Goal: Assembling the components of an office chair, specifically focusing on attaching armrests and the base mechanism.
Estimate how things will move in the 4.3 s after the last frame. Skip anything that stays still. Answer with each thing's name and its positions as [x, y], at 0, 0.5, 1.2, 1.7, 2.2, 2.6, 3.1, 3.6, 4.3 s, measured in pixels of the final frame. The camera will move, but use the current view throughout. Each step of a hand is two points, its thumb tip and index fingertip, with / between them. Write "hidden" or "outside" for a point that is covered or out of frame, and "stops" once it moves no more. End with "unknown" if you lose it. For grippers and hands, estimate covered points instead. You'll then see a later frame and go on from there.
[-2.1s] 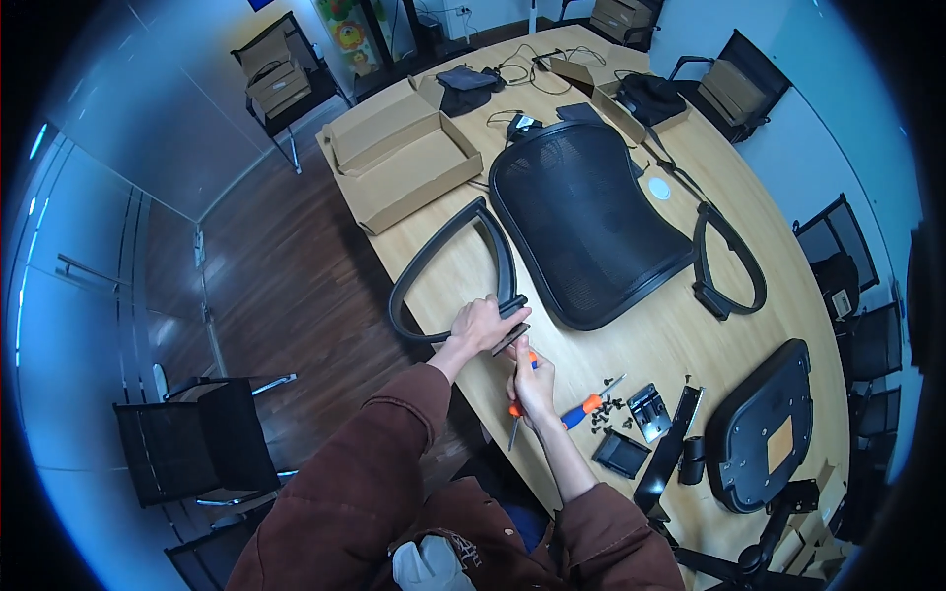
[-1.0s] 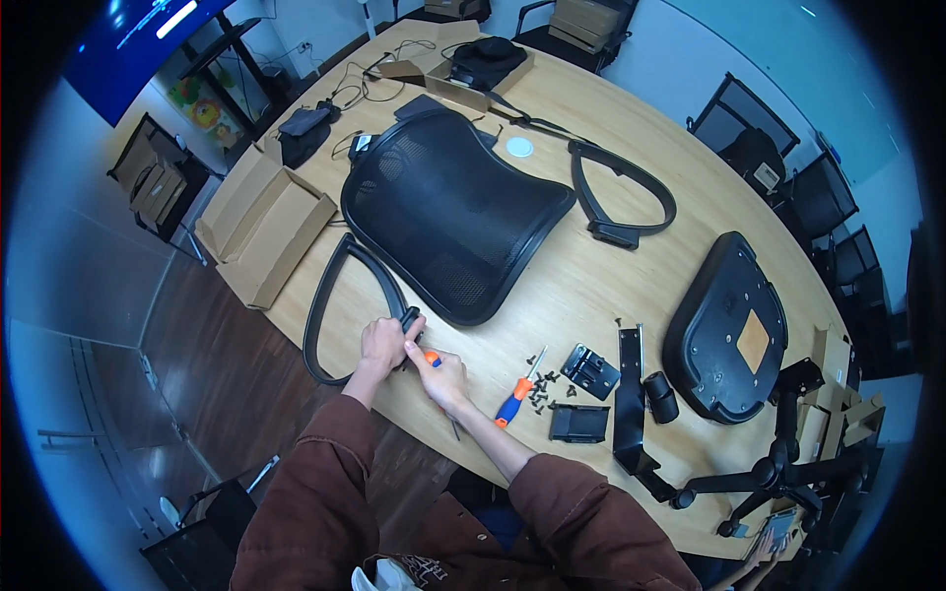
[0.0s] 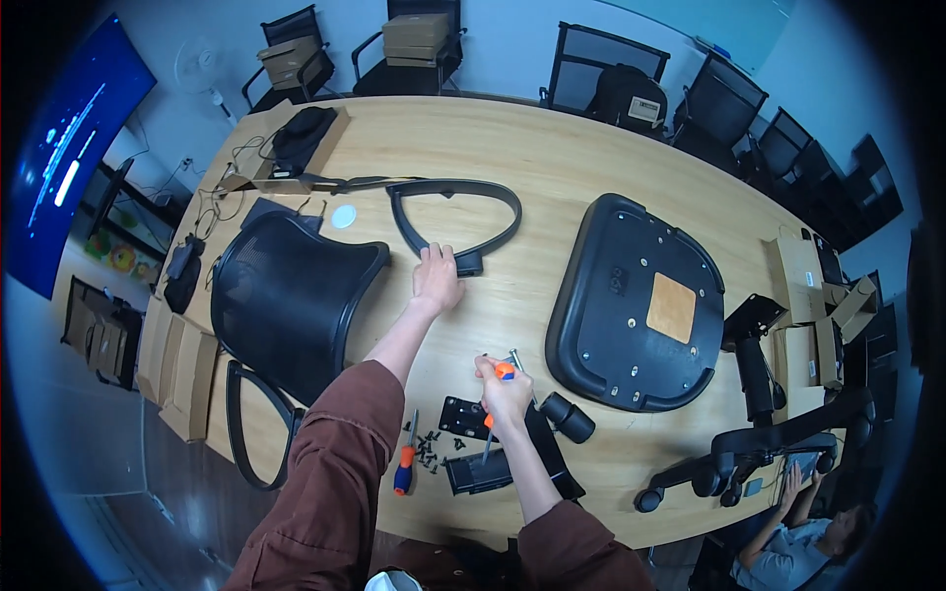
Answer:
black loop armrest: [418, 245] [423, 248] [445, 268] [372, 442] [359, 444] [343, 441] [378, 456] [408, 464] [400, 464]
orange and blue screwdriver: [494, 408] [502, 407] [537, 464] [513, 420] [501, 413] [518, 409] [508, 486] [478, 499] [533, 488]
black slotted metal mounting plate: [464, 418] [464, 418] [464, 418] [464, 418] [463, 426] [467, 413] [419, 542] [427, 553] [423, 541]
left hand: [464, 284]/[449, 256] [467, 279]/[458, 256] [442, 280]/[449, 297] [306, 425]/[385, 434] [300, 433]/[368, 441] [283, 434]/[350, 441] [349, 450]/[387, 458] [382, 476]/[410, 481] [369, 492]/[404, 474]
right hand: [481, 362]/[483, 364] [493, 356]/[494, 361] [508, 414]/[511, 423] [473, 419]/[486, 396] [470, 419]/[486, 404] [481, 401]/[500, 396] [451, 500]/[469, 483] [435, 516]/[463, 504] [450, 494]/[481, 480]

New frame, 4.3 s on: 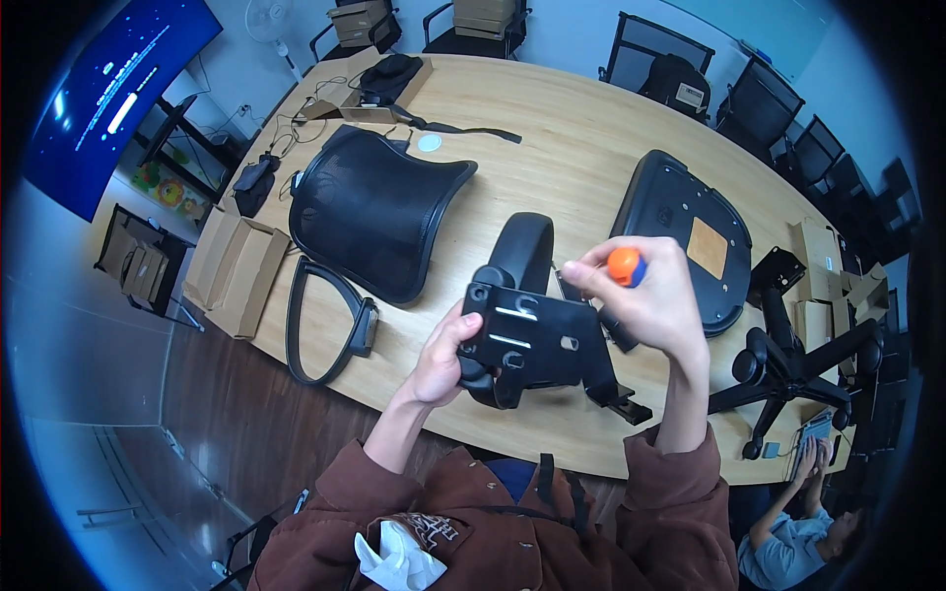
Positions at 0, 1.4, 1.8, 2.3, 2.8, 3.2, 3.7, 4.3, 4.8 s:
black loop armrest: [510, 278] [475, 279] [488, 281] [493, 283] [501, 285] [501, 285] [466, 279] [496, 277] [455, 270]
orange and blue screwdriver: [630, 272] [607, 327] [614, 329] [627, 331] [636, 333] [640, 341] [635, 368] [624, 379] [624, 384]
black slotted metal mounting plate: [532, 338] [520, 323] [535, 327] [547, 328] [551, 329] [553, 332] [491, 288] [432, 281] [393, 252]
left hand: [472, 312]/[502, 306] [479, 315]/[486, 305] [495, 326]/[496, 312] [502, 333]/[499, 312] [498, 323]/[513, 306] [504, 324]/[510, 305] [433, 288]/[489, 293] [469, 292]/[505, 273] [417, 266]/[478, 254]
right hand: [569, 270]/[585, 279] [564, 301]/[583, 333] [572, 307]/[576, 326] [580, 313]/[581, 329] [585, 315]/[587, 329] [602, 318]/[604, 340] [646, 306]/[621, 324] [643, 347]/[617, 361] [625, 340]/[604, 350]

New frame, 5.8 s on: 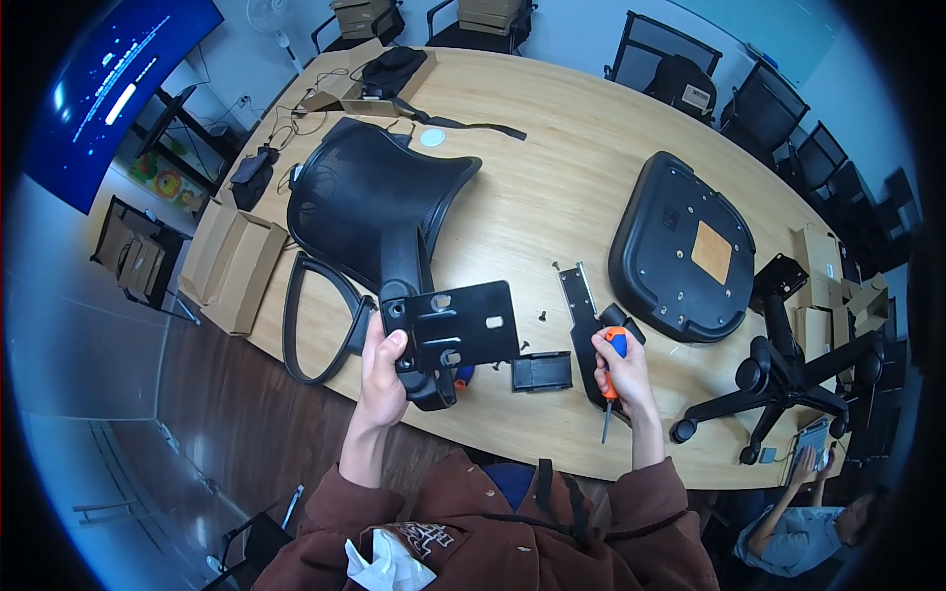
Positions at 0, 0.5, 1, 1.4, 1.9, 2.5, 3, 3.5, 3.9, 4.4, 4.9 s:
black loop armrest: [402, 293] [400, 305] [396, 306] [442, 312] [497, 313] [504, 306] [509, 306] stops
orange and blue screwdriver: [612, 377] [553, 316] [551, 312] [609, 270] [557, 341] [566, 333] [543, 317] [544, 313] [552, 312] [561, 324] [565, 324]
black slotted metal mounting plate: [451, 327] [438, 341] [445, 338] [501, 354] [540, 364] [546, 375] [551, 365] stops
small black screw: [542, 316] [554, 300] [565, 283] [574, 270] [511, 333] hidden hidden hidden hidden hidden hidden
left hand: [397, 329]/[416, 306] [390, 343]/[405, 322] [396, 341]/[404, 317] [445, 352]/[446, 322] [509, 353]/[505, 328] [533, 356]/[517, 334] [532, 340]/[519, 327] [528, 336]/[517, 320] [523, 340]/[524, 325] stops
right hand: [596, 337]/[598, 342] [543, 320]/[549, 314] [537, 317]/[551, 312] [578, 259]/[582, 267] [546, 353]/[543, 333] [543, 352]/[544, 334] [546, 336]/[545, 312] [545, 336]/[552, 313] [539, 331]/[543, 308] [552, 335]/[558, 319] [557, 332]/[549, 308]

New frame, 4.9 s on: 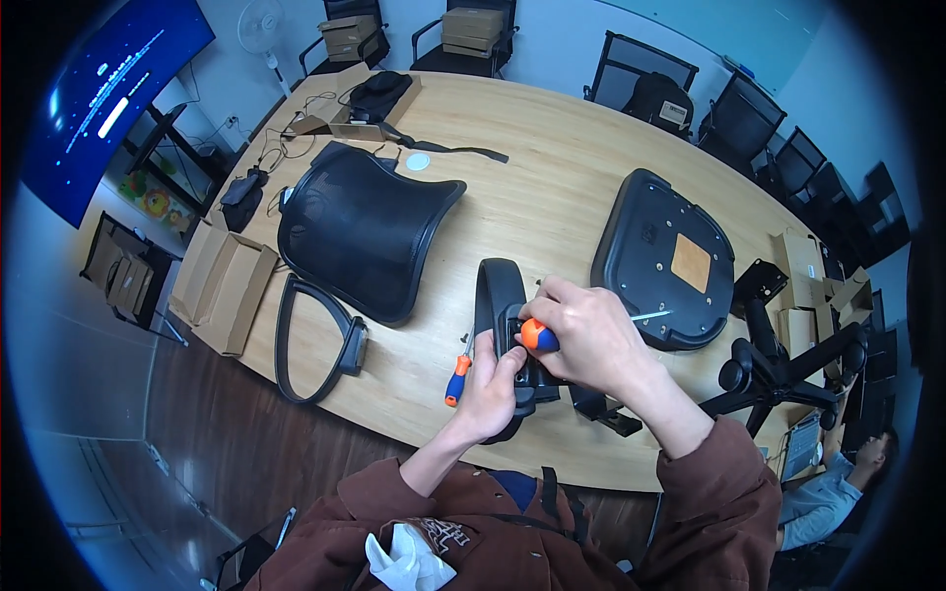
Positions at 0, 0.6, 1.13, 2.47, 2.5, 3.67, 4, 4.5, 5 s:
black loop armrest: [501, 322] [494, 312] [494, 318] [495, 324] [495, 324] [513, 320] [530, 312] stops
orange and blue screwdriver: [551, 335] [590, 347] [583, 353] [556, 345] [556, 345] [624, 272] [637, 276] [636, 281] [622, 275]
black slotted metal mounting plate: [538, 372] [544, 355] [541, 359] [536, 376] [535, 376] [571, 356] [584, 350] stops
small black screw: hidden [505, 326] [501, 333] [510, 340] [509, 340] [526, 330] [542, 325] stops
left hand: [515, 350]/[516, 338] [503, 345]/[500, 330] [496, 352]/[502, 339] [505, 356]/[503, 348] [507, 356]/[504, 348] [518, 352]/[514, 343] [539, 345]/[534, 337] [545, 342]/[539, 338] [541, 336]/[537, 332]
right hand: [544, 343]/[536, 321] [557, 398]/[562, 311] [572, 383]/[551, 314] [529, 358]/[532, 332] [531, 358]/[532, 333] [675, 225]/[649, 222] [650, 256]/[638, 247] [662, 288]/[629, 246] [670, 298]/[614, 207]

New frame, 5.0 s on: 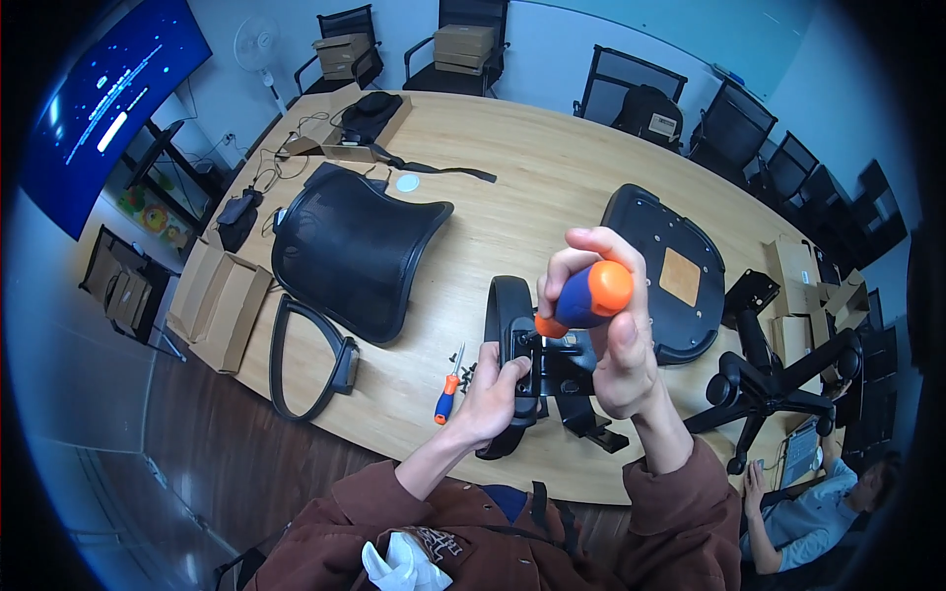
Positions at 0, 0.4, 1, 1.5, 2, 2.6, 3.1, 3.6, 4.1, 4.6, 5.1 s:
orange and blue screwdriver: [576, 303] [560, 303] [551, 289] [545, 289] [554, 300] [549, 329] [584, 308] [579, 316] [552, 321] [561, 302] [554, 308]
black slotted metal mounting plate: [565, 365] [558, 367] [560, 370] [559, 370] [564, 372] [559, 387] [563, 373] [566, 377] [562, 383] [564, 372] [569, 377]
right hand: [621, 325]/[573, 234] [574, 324]/[569, 254] [577, 288]/[562, 206] [570, 298]/[559, 224] [562, 308]/[570, 217] [522, 344]/[559, 260] [537, 309]/[589, 237] [526, 321]/[585, 256] [528, 334]/[561, 263] [614, 291]/[542, 237] [553, 321]/[544, 233]

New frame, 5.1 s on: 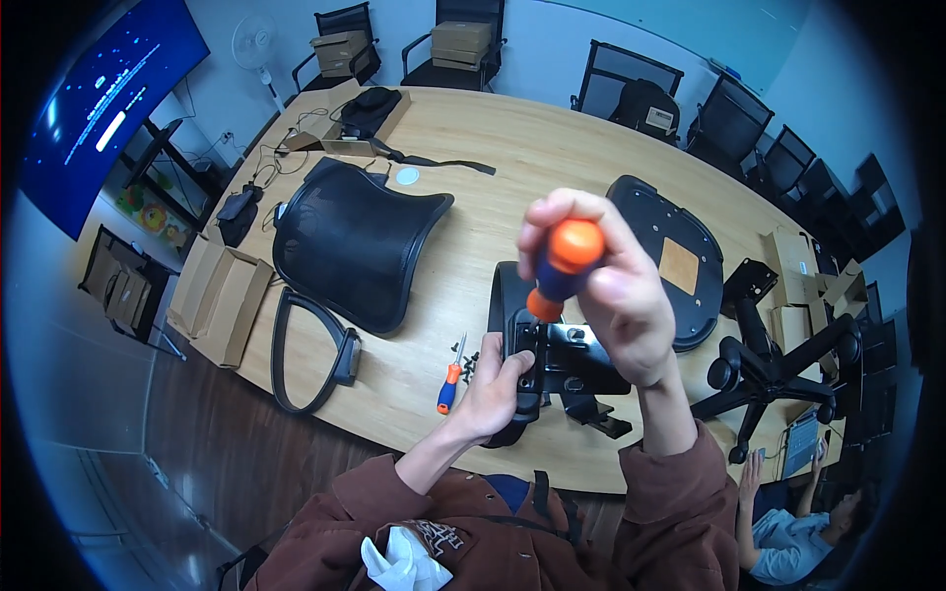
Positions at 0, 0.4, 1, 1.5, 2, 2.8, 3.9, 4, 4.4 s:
black loop armrest: [516, 322] [521, 323] [518, 324] [511, 324] [511, 322] [501, 327] [440, 299] [428, 297] [384, 305]
orange and blue screwdriver: [559, 273] [586, 266] [580, 271] [548, 280] [553, 272] [578, 310] [650, 262] [610, 284] [528, 351]
black slotted metal mounting plate: [572, 359] [576, 363] [571, 363] [567, 360] [567, 356] [571, 384] [486, 344] [472, 343] [423, 334]
small black screw: [528, 335] [532, 336] [528, 337] [522, 337] [522, 333] hidden [433, 314] [419, 313] [373, 321]
left hand: [525, 353]/[520, 348] [527, 355]/[525, 349] [528, 355]/[523, 347] [521, 352]/[518, 343] [522, 352]/[519, 346] [530, 359]/[520, 345] [404, 320]/[442, 320] [387, 318]/[429, 317] [345, 332]/[396, 327]
right hand: [559, 284]/[547, 203] [554, 262]/[604, 208] [596, 262]/[562, 196] [535, 298]/[555, 228] [572, 269]/[533, 227] [513, 326]/[543, 345] [622, 218]/[624, 245] [573, 270]/[577, 279] [503, 355]/[502, 352]

